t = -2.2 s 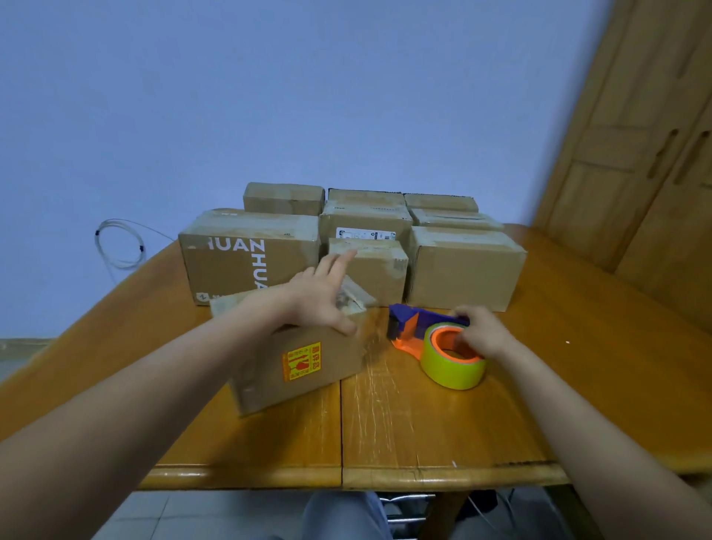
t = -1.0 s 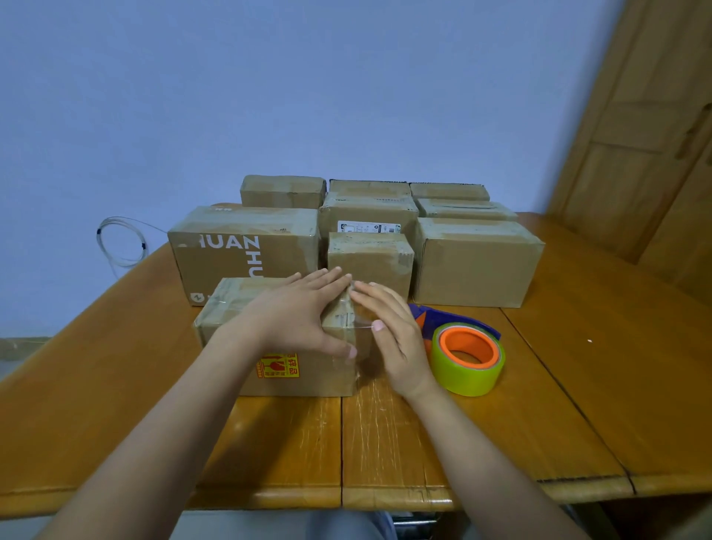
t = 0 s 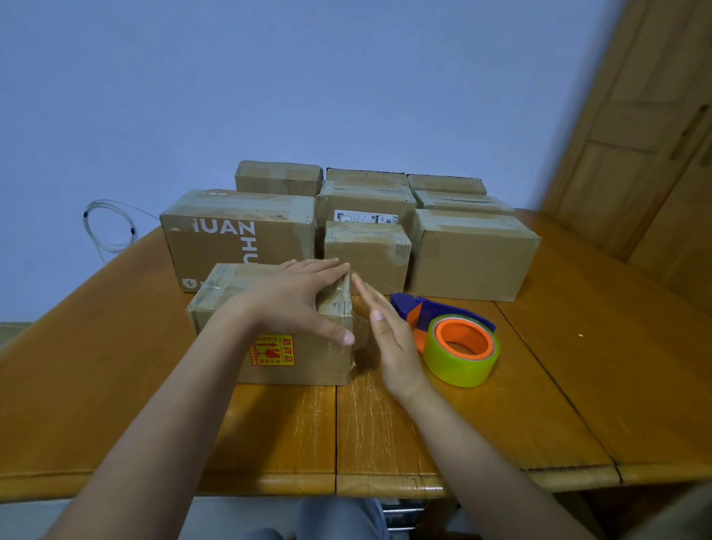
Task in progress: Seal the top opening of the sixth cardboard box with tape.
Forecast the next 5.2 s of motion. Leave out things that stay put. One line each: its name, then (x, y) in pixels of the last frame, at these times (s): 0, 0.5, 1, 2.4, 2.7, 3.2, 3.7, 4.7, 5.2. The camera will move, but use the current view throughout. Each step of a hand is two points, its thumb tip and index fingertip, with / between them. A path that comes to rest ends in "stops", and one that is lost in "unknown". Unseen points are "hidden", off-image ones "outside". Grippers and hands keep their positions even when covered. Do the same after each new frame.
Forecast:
left hand: (363, 348)/(352, 261) (353, 340)/(352, 261) (355, 337)/(351, 260) (357, 336)/(352, 259) (358, 337)/(353, 260) (357, 335)/(352, 259) (357, 335)/(353, 258) (358, 338)/(352, 262) (356, 332)/(351, 259)
right hand: (368, 301)/(354, 277) (377, 293)/(344, 279) (354, 275)/(354, 257) (372, 310)/(350, 283) (367, 311)/(346, 286) (362, 307)/(350, 311) (353, 313)/(352, 324) (349, 314)/(346, 311) (341, 326)/(348, 279)

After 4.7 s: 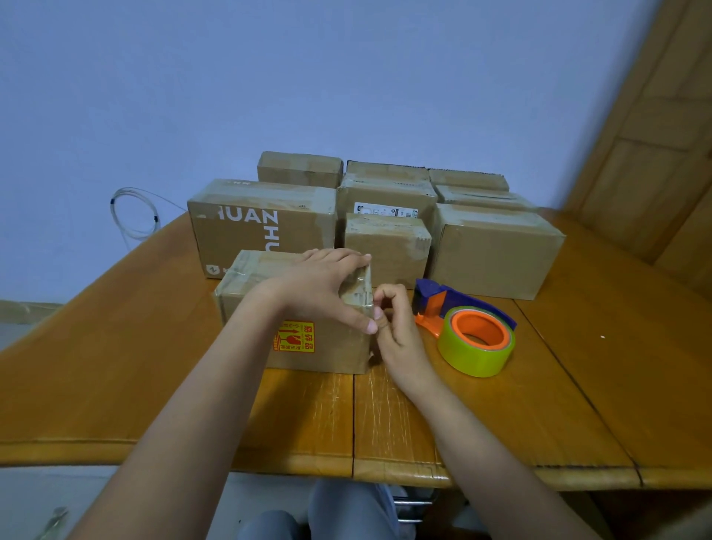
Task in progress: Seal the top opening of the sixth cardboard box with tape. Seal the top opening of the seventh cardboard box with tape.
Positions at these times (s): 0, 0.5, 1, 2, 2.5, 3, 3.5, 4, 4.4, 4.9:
small cardboard box with yellow sticker: (296, 314) (295, 315) (296, 315) (299, 316) (290, 325) (331, 326) (344, 325) (343, 332) (327, 208) (294, 68)
left hand: (379, 327)/(373, 253) (376, 321)/(373, 250) (377, 327)/(374, 250) (367, 283)/(359, 232) (309, 270)/(308, 231) (332, 333)/(341, 259) (339, 334)/(352, 252) (349, 350)/(349, 261) (323, 208)/(332, 143) (295, 71)/outside
right hand: (370, 304)/(367, 301) (364, 314)/(370, 269) (370, 317)/(377, 273) (401, 277)/(380, 261) (292, 314)/(312, 245) (340, 325)/(340, 259) (347, 330)/(350, 254) (346, 335)/(351, 259) (328, 199)/(331, 136) (301, 72)/(303, 7)

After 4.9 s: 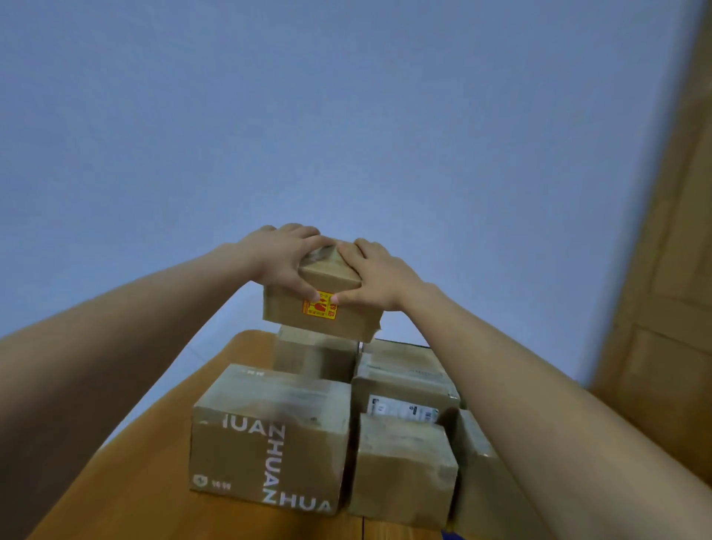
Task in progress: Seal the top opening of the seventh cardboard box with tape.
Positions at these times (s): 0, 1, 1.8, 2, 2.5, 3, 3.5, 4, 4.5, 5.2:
small cardboard box with yellow sticker: (323, 293) (302, 370) stops
blue and orange tape dispenser: (452, 536) (452, 536) (452, 536) (452, 536) (452, 536) (452, 536) (452, 536) outside (505, 462) (476, 475)
plain cardboard box with old tape marks: (316, 354) (316, 354) (320, 344) (319, 335) (336, 280) (372, 460) outside outside stops
left hand: (324, 295)/(336, 236) (302, 366)/(303, 371) (310, 357)/(311, 330) (305, 336)/(306, 316) (329, 278)/(325, 239) (363, 482)/(360, 369) outside/(353, 511) outside/(354, 534) (406, 391)/(431, 463) (411, 454)/(420, 474)
right hand: (329, 295)/(337, 241) (300, 367)/(308, 374) (329, 358)/(335, 340) (329, 341)/(332, 318) (353, 278)/(359, 247) (400, 471)/(402, 363) outside/(436, 483) outside/(501, 532) (559, 461)/(490, 383) (524, 474)/(457, 399)

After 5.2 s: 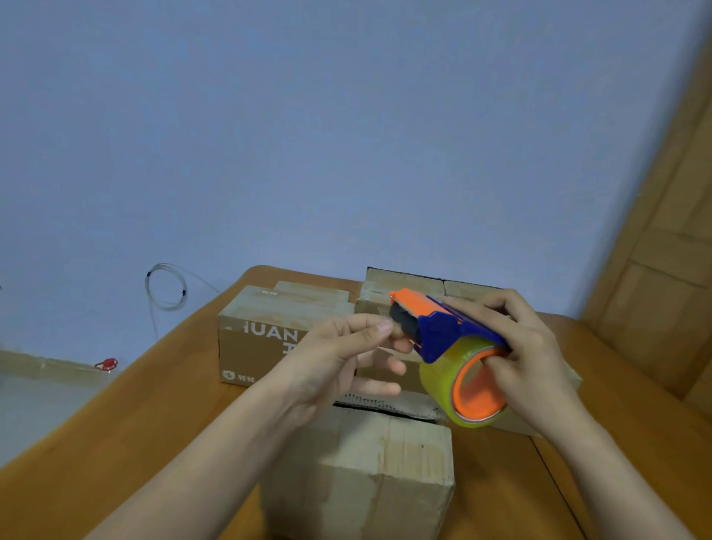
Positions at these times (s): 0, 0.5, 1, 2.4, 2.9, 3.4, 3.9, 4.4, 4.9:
blue and orange tape dispenser: (455, 356) (469, 347) (456, 359) (527, 455) (515, 465) (502, 475) (451, 482) (445, 492) (451, 496)
plain cardboard box with old tape marks: (358, 468) (358, 468) (358, 468) (358, 468) (354, 465) (351, 463) (328, 450) (320, 453) (318, 454)
left hand: (401, 330)/(408, 344) (388, 284)/(405, 355) (377, 309)/(392, 344) (252, 362)/(242, 396) unknown
right hand: (495, 355)/(443, 297) (513, 342)/(466, 282) (485, 348)/(439, 296) (563, 479)/(492, 391) unknown

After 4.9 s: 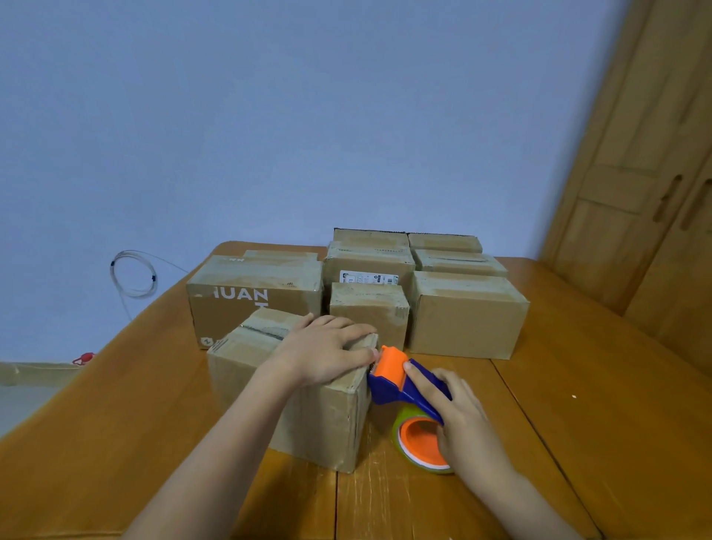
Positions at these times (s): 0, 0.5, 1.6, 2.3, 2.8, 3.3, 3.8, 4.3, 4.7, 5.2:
blue and orange tape dispenser: (415, 406) (428, 412) (438, 375) (432, 410) (423, 419) (426, 404) (455, 384) (441, 360) stops
plain cardboard box with old tape marks: (295, 390) (296, 390) (296, 384) (299, 381) (300, 380) (294, 381) (293, 380) (304, 378) (313, 380) (315, 378)
left hand: (377, 345)/(377, 321) (379, 350)/(377, 325) (381, 355)/(379, 328) (376, 353)/(377, 330) (395, 360)/(377, 330) (374, 378)/(371, 327) (382, 372)/(413, 337) (381, 401)/(362, 407) (376, 406)/(357, 401) (379, 405)/(358, 413)
right hand: (427, 461)/(410, 355) (453, 473)/(415, 379) (420, 351)/(376, 326) (460, 475)/(421, 379) (445, 474)/(405, 394) (457, 447)/(400, 399) (461, 389)/(422, 336) (459, 357)/(425, 310) (453, 363)/(428, 313) (448, 361)/(427, 311)

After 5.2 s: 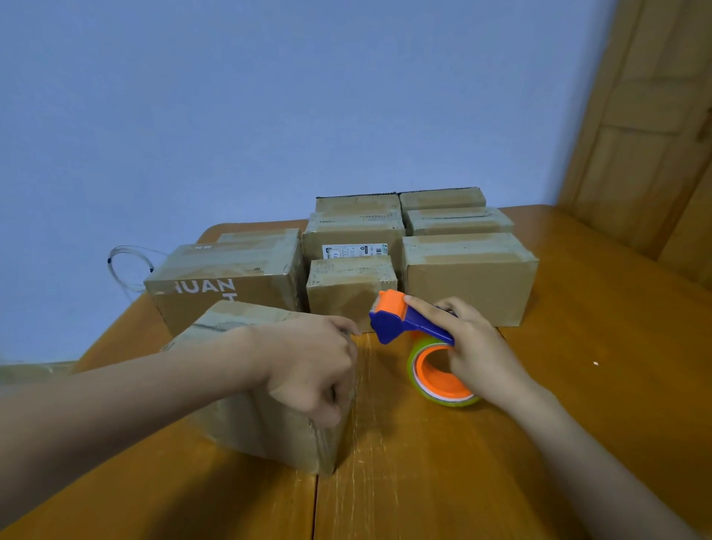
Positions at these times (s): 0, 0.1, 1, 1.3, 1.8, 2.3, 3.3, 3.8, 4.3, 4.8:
blue and orange tape dispenser: (427, 346) (427, 345) (418, 313) (391, 321) (387, 293) (394, 287) (361, 274) (357, 278) (360, 285) (422, 291)
plain cardboard box with old tape marks: (265, 385) (261, 386) (229, 415) (233, 417) (305, 395) (319, 390) stops
left hand: (342, 412)/(333, 412) (354, 409)/(330, 409) (308, 387)/(343, 328) (286, 386)/(329, 327) (362, 333)/(352, 283) (297, 230)/(322, 258) (287, 264)/(299, 262) (289, 286)/(293, 283) (285, 292)/(287, 294) (246, 299)/(242, 306)
right hand: (440, 340)/(409, 286) (440, 341)/(409, 286) (440, 306)/(397, 247) (406, 315)/(361, 256) (409, 285)/(355, 229) (416, 282)/(369, 229) (386, 258)/(342, 219) (374, 264)/(330, 225) (373, 287)/(327, 241) (437, 289)/(386, 247)

